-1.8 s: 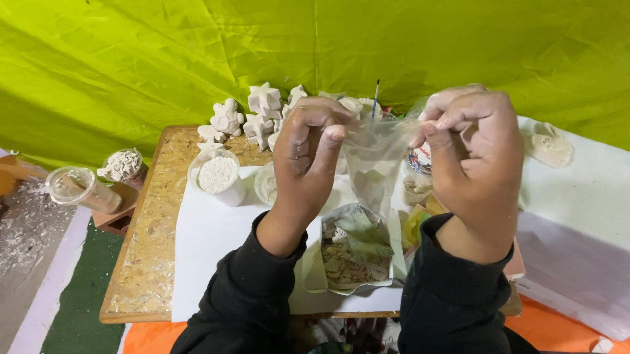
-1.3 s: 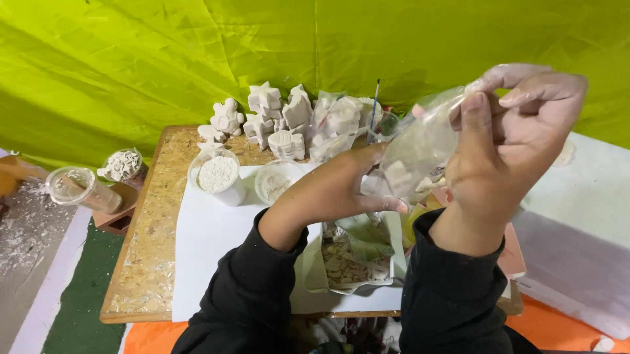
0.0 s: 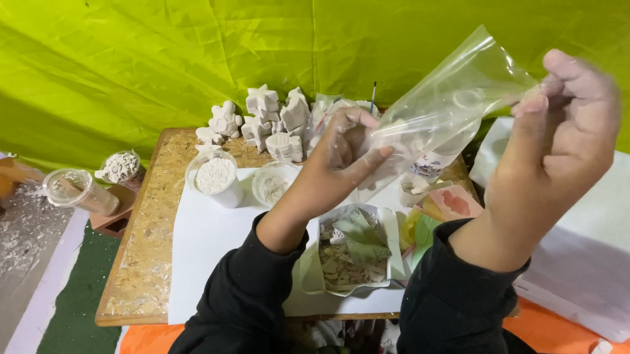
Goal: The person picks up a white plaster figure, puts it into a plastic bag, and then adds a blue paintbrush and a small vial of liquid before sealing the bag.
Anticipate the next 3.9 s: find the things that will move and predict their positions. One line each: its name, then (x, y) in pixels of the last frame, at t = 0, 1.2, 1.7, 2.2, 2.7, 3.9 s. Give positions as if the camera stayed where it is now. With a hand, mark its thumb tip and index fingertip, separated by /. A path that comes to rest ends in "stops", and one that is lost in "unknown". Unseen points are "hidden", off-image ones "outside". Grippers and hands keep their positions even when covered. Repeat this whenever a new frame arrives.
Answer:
clear plastic bag: (443, 110) (378, 148) (374, 150) (379, 150) (378, 127) (329, 126)
white plaster figure: (390, 141) (355, 149) (352, 153) (360, 152) (387, 134) (335, 138)
left hand: (386, 157)/(378, 127) (351, 176)/(347, 117) (348, 184)/(345, 123) (369, 185)/(360, 118) (317, 107)/(286, 76) (311, 122)/(327, 120)
right hand: (531, 94)/(554, 64) (446, 176)/(407, 155) (437, 174)/(391, 148) (399, 168)/(390, 135) (443, 149)/(431, 112) (368, 149)/(377, 147)

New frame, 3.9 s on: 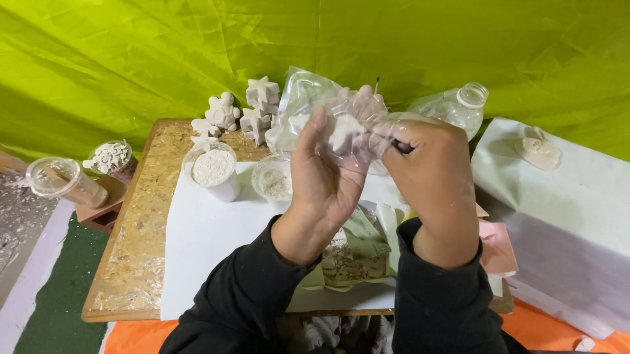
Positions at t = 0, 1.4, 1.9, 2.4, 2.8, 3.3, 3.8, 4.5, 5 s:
clear plastic bag: (340, 120) (321, 108) (320, 107) (329, 102) (326, 102) (328, 99) (353, 110) (315, 106) (307, 103)
white plaster figure: (345, 133) (298, 114) (298, 117) (302, 119) (300, 117) (298, 119) (299, 116) (271, 128) (262, 130)
blue paintbrush: (376, 88) (384, 83) (499, 93) (359, 91) (370, 97) (372, 99) (352, 81) (305, 89) (298, 90)
left hand: (322, 115)/(337, 114) (295, 109)/(309, 71) (289, 106)/(306, 82) (298, 107)/(311, 87) (289, 99)/(304, 71) (298, 102)/(308, 104) (327, 107)/(341, 102) (299, 105)/(305, 104) (289, 98)/(300, 99)
right hand: (379, 146)/(388, 144) (389, 88)/(384, 86) (601, 110)/(582, 105) (409, 106)/(424, 99) (432, 106)/(452, 104) (430, 109)/(452, 102) (419, 112)/(430, 103) (418, 69)/(417, 54) (376, 120)/(379, 132)

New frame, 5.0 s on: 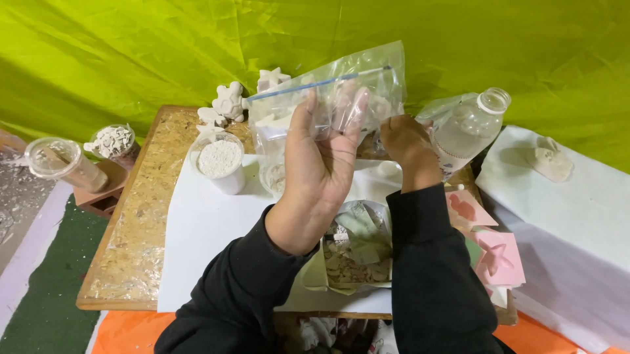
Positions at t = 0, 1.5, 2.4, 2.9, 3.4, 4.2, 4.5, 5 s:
clear plastic bag: (328, 98) (340, 100) (346, 102) (361, 104) (368, 112) (366, 113) (387, 121) (427, 99)
white plaster figure: (280, 124) (285, 121) (289, 124) (298, 125) (306, 129) (307, 133) (325, 132) (401, 126)
blue paintbrush: (319, 84) (333, 81) (337, 83) (352, 90) (362, 98) (362, 102) (385, 109) (433, 119)
small vial with dark liquid: hidden hidden hidden (486, 89) (424, 94) (376, 98) (398, 112) (407, 136)
left hand: (310, 91)/(321, 93) (322, 93)/(331, 102) (327, 94)/(336, 104) (337, 106)/(345, 109) (348, 114)/(361, 102) (339, 107)/(367, 107) (354, 113)/(389, 115) (368, 110)/(446, 136)
right hand: (388, 120)/(389, 132) (391, 143)/(393, 140) (408, 127)/(411, 108) (499, 90)/(535, 54) (436, 100)/(450, 91) (447, 123)/(425, 97) (442, 119)/(452, 117) (475, 95)/(498, 95)

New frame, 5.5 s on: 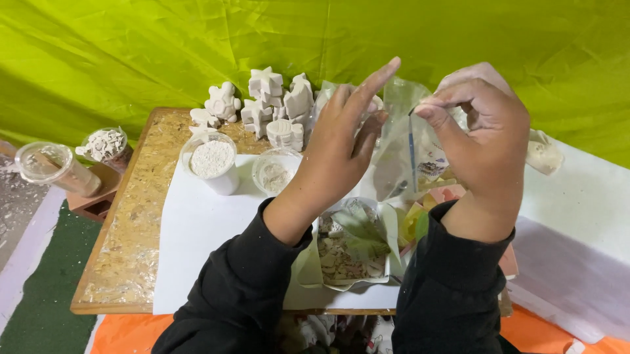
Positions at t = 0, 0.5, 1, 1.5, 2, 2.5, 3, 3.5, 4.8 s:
clear plastic bag: (399, 143) (369, 159) (359, 147) (349, 164) (358, 162) (394, 131) (425, 128) (392, 136) (371, 142)
white plaster figure: (388, 177) (363, 182) (349, 165) (340, 179) (342, 185) (372, 177) (406, 168) (386, 175) (371, 169)
blue paintbrush: (411, 152) (382, 161) (369, 151) (355, 164) (373, 148) (394, 129) (417, 109) hidden (352, 162)
small vial with dark liquid: (399, 188) (376, 190) hidden hidden hidden hidden hidden hidden (356, 203)
left hand: (378, 123)/(394, 68) (377, 127)/(382, 108) (343, 124)/(351, 121) (339, 153)/(339, 149) (339, 157)/(341, 154) (380, 149)/(388, 143) (393, 134)/(365, 86) (377, 115)/(369, 128) (355, 118)/(363, 96)
right hand: (415, 111)/(434, 110) (383, 138)/(395, 132) (384, 143)/(389, 135) (374, 145)/(372, 150) (377, 177)/(378, 120) (354, 173)/(355, 147) (411, 147)/(396, 160) (455, 170)/(385, 129) (345, 184)/(352, 151)

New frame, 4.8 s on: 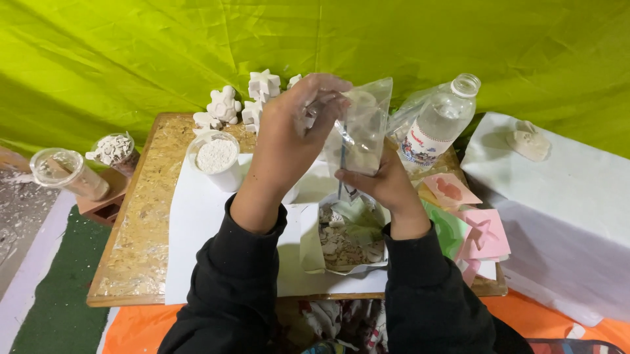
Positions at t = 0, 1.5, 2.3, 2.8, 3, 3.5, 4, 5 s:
clear plastic bag: (360, 133) (382, 200) (368, 212) (364, 207) (370, 206) (365, 208) stops
white plaster figure: (362, 157) (389, 201) (367, 225) stops
blue paintbrush: (344, 152) (364, 210) (344, 220) (340, 209) (343, 216) (339, 220) stops
small vial with dark liquid: (349, 190) (373, 232) (346, 243) (341, 230) (350, 231) (346, 231) stops
left hand: (343, 109)/(348, 88) (380, 177)/(378, 154) (366, 170)/(375, 165) (341, 157)/(353, 154) (370, 173)/(361, 139) (363, 170)/(375, 157) (353, 171)/(380, 171) (367, 172)/(366, 177)
right hand: (340, 176)/(345, 144) (379, 196)/(373, 197) (423, 192)/(405, 176) (395, 199)/(394, 201) (402, 189)/(405, 194) (395, 194)/(400, 168) (396, 196)/(396, 179) (406, 189)/(405, 188)

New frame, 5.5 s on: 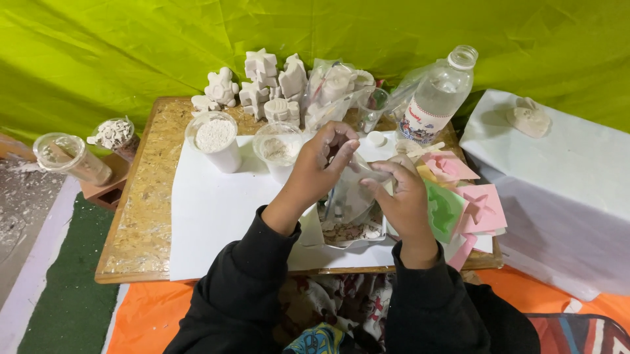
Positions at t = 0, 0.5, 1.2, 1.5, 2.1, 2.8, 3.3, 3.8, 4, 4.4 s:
clear plastic bag: (354, 192) (353, 193) (350, 195) (347, 194) (349, 124) (320, 127) (322, 117) (323, 110) (362, 102) (553, 82)
white plaster figure: (354, 200) (357, 200) (352, 200) (347, 201) (356, 142) hidden hidden hidden (368, 118) (539, 107)
blue paintbrush: (329, 203) (332, 203) hidden hidden (336, 119) (301, 119) (304, 114) (306, 109) (357, 94) (544, 81)
small vial with dark liquid: (338, 211) (340, 212) hidden hidden hidden hidden hidden hidden (336, 134) (505, 129)
left hand: (356, 143)/(358, 139) (363, 157)/(356, 162) (363, 146)/(348, 163) (361, 144)/(344, 162) (268, 162)/(294, 154) (278, 166)/(304, 161) (279, 166)/(303, 160) (280, 164)/(303, 160) (284, 169)/(307, 164) (316, 161)/(323, 157)
right hand: (359, 179)/(372, 165) (381, 168)/(374, 159) (369, 175)/(367, 192) (359, 181)/(358, 186) (368, 113)/(367, 122) (318, 127)/(324, 116) (322, 124)/(324, 122) (323, 116)/(325, 115) (389, 92)/(391, 90) (568, 77)/(564, 77)

